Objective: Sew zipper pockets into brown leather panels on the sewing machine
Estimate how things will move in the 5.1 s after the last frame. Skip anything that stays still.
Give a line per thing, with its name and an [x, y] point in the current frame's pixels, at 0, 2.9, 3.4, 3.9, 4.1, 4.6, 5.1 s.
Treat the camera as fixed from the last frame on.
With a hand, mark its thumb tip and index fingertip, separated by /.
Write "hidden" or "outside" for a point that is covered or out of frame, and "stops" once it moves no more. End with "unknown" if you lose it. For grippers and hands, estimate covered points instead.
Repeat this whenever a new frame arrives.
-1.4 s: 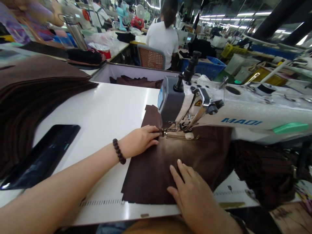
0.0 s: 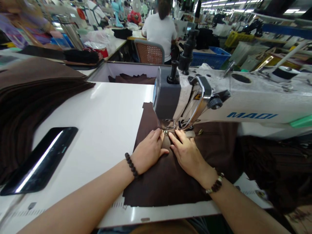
beige pocket lining fabric: hidden hidden hidden outside [199, 187] [195, 173] [195, 173]
right hand: [173, 145]/[168, 134] outside unknown

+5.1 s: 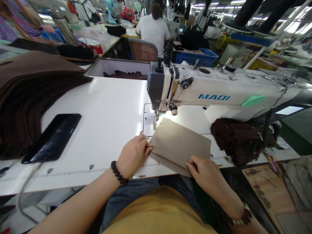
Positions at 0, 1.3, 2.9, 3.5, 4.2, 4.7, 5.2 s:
beige pocket lining fabric: [179, 146] [182, 156] [174, 140] [173, 141] [172, 141] [181, 140] [177, 139]
brown zipper with metal slider: hidden hidden hidden hidden [261, 135] [163, 142] [160, 143]
left hand: [150, 147]/[146, 150] [160, 137]/[163, 130] [158, 182]/[162, 180] [153, 168]/[163, 161] [153, 169]/[162, 160] [156, 165]/[158, 164] [156, 167]/[158, 170]
right hand: [189, 163]/[191, 169] [165, 151]/[162, 134] [160, 153]/[153, 141] [261, 147]/[252, 140] [271, 134]/[259, 128] [164, 158]/[158, 157] [163, 149]/[154, 148]

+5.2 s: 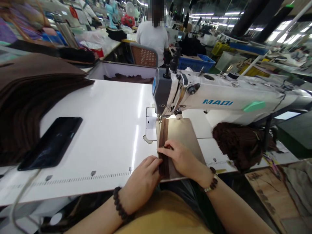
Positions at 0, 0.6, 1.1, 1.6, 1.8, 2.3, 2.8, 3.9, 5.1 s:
beige pocket lining fabric: [181, 143] [179, 144] [180, 148] [182, 156] [182, 157] [182, 157] [183, 153] [183, 150] [182, 150]
brown zipper with metal slider: [164, 147] [164, 148] [164, 149] [166, 159] [165, 159] [165, 160] [166, 155] [167, 151] [165, 153]
left hand: [161, 172]/[162, 175] [160, 173]/[160, 177] [162, 174]/[161, 176] [166, 188]/[165, 191] [166, 188]/[166, 190] [159, 137]/[161, 133] [161, 137]/[162, 130] [166, 178]/[170, 173] [168, 184]/[167, 184]
right hand: [167, 154]/[158, 153] [169, 147]/[163, 147] [164, 133]/[160, 128] [164, 144]/[159, 135] [164, 144]/[159, 135] [164, 145]/[158, 134] [165, 141]/[160, 131] stops

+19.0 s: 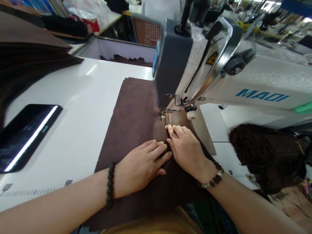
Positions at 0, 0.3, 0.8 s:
beige pocket lining fabric: [202, 130] [203, 126] [200, 122]
brown zipper with metal slider: [167, 128] [165, 121] [165, 119]
brown leather panel with slit: [154, 144] [152, 135] [151, 122]
left hand: [166, 172]/[172, 155] [164, 156]/[170, 143] [162, 139]/[168, 131]
right hand: [169, 139]/[167, 126] [169, 129]/[167, 118] [168, 119]/[166, 119]

